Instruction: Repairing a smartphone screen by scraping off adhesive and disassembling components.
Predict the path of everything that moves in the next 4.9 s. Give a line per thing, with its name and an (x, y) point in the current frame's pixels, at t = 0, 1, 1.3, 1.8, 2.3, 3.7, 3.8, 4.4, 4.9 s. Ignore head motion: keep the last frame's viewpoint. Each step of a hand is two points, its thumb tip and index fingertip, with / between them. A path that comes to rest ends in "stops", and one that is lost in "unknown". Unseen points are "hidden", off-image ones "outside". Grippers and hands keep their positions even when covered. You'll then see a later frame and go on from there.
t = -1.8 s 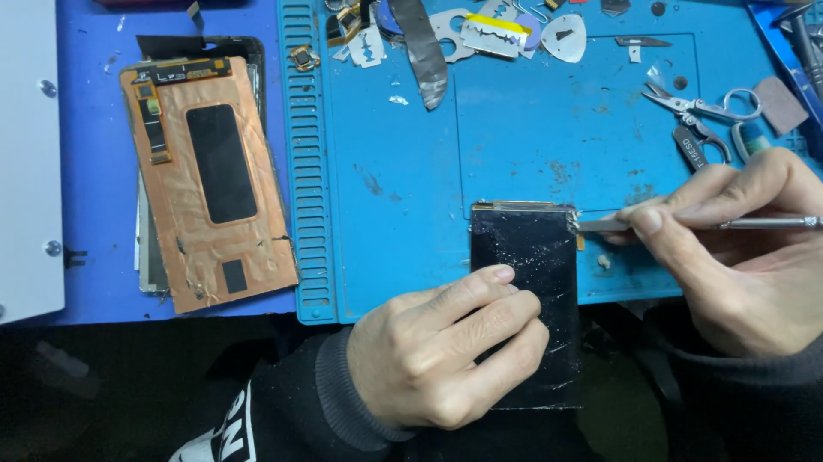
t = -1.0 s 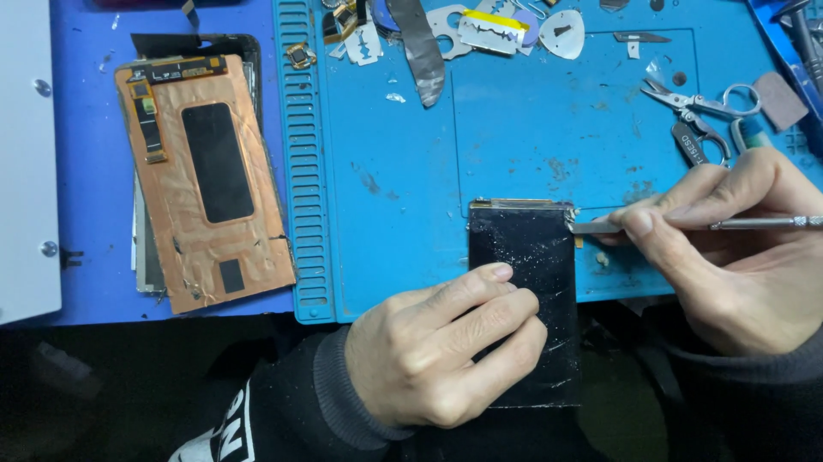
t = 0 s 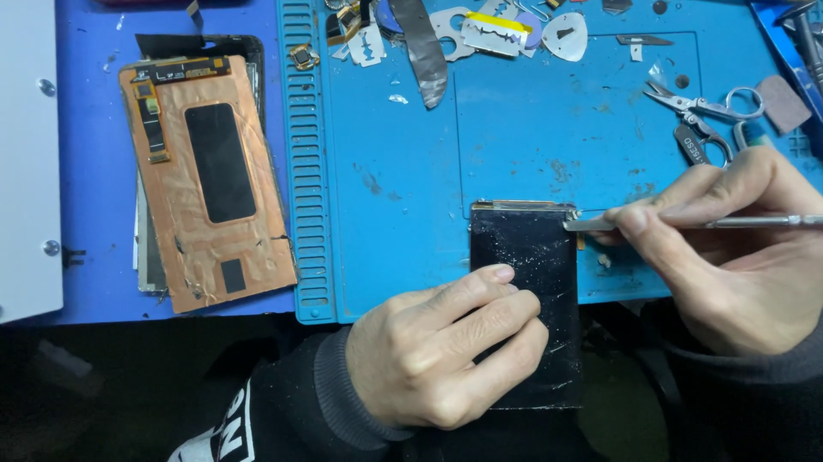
right hand: (634, 219)/(689, 209) (631, 210)/(692, 205) (633, 209)/(698, 208) (626, 203)/(684, 201) (634, 207)/(695, 202) (631, 203)/(688, 203) (635, 200)/(694, 195) (629, 201)/(688, 199) (645, 203)/(706, 199)

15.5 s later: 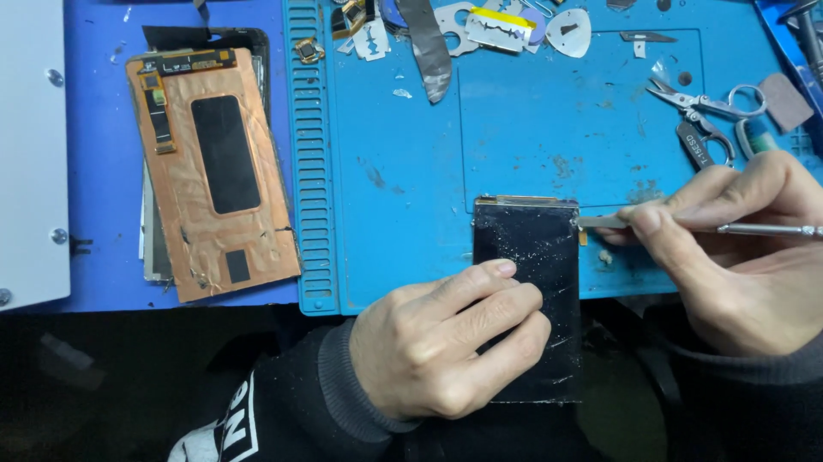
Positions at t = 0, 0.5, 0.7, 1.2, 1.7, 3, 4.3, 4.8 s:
metal craft knife with flat blade: (716, 227) (709, 222) (717, 221) (706, 221) (712, 226) (716, 227) (718, 194) (712, 194)
right hand: (645, 215)/(701, 214) (633, 211)/(691, 205) (645, 211)/(702, 206) (632, 209)/(690, 207) (635, 216)/(694, 220) (645, 220)/(702, 220) (651, 198)/(701, 176) (636, 204)/(686, 186)

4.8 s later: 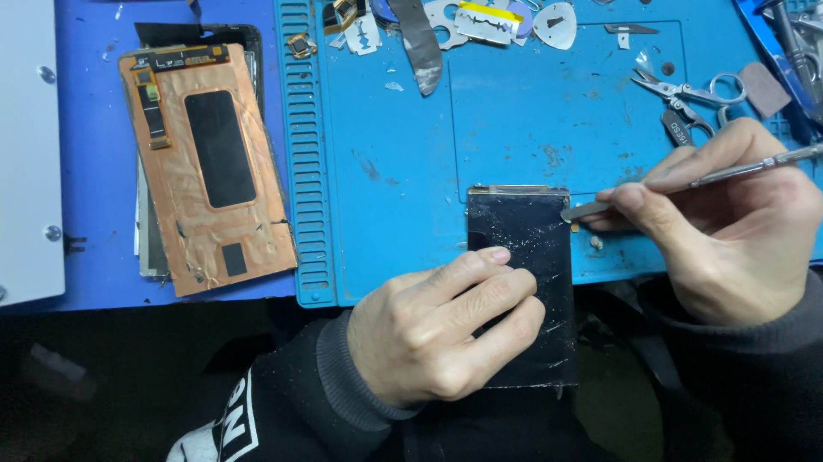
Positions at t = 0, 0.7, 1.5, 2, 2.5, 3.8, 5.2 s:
metal craft knife with flat blade: (696, 181) (705, 182) (717, 171) (710, 178) (706, 171) (692, 172) (688, 178)
left hand: (524, 298)/(529, 306) (527, 303)/(532, 311) (521, 311)/(527, 317) (513, 312)/(529, 313) (517, 294)/(529, 296) (514, 287)/(522, 295) (515, 287)/(520, 297)
right hand: (624, 194)/(670, 174) (643, 192)/(686, 168) (601, 204)/(628, 198) (611, 208)/(647, 201) (613, 194)/(660, 176) (622, 185)/(663, 162) (617, 191)/(660, 169)

